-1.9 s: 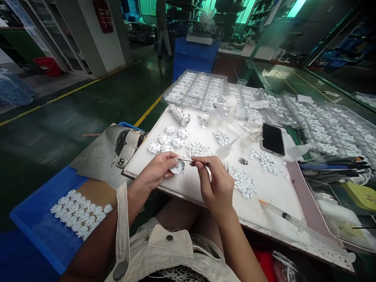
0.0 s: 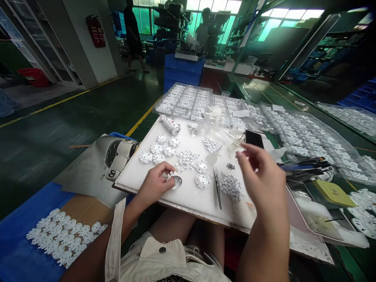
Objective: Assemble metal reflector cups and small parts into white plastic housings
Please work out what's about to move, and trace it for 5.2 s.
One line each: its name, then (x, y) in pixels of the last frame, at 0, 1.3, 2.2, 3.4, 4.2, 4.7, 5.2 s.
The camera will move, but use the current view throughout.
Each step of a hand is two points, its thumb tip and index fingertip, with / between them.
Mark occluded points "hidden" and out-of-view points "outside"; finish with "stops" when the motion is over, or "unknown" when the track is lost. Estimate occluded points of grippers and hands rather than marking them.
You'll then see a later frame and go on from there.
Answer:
round metal reflector cup: (175, 182) (232, 193) (217, 187) (187, 183) (177, 179) (172, 169) (173, 170)
translucent squeeze bottle: (211, 159) (211, 159) (211, 159) (211, 159) (215, 158) (209, 181) (205, 182)
small white plastic part: hidden (204, 139) (219, 181) (190, 180) hidden hidden hidden
left hand: (174, 179)/(175, 173) (211, 142)/(208, 141) (218, 181)/(224, 180) (184, 186)/(193, 178) (179, 175)/(179, 169) (177, 166)/(175, 165) (178, 166)/(176, 164)
right hand: (238, 151)/(239, 143) (236, 194)/(235, 189) (222, 194)/(225, 186) (195, 188)/(193, 184) (209, 153)/(214, 155) (196, 181)/(205, 170) (204, 181)/(210, 179)

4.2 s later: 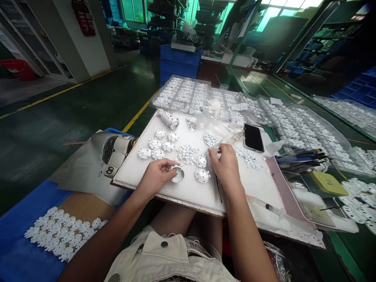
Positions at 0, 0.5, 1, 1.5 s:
round metal reflector cup: (177, 175) (172, 165) (173, 166) (174, 167)
translucent squeeze bottle: (215, 153) (211, 177) (206, 177) (205, 177)
left hand: (179, 171)/(179, 165) (177, 162)/(175, 161) stops
right hand: (209, 148)/(214, 150) (198, 176)/(208, 166) (206, 176)/(212, 174) (206, 173)/(211, 173)

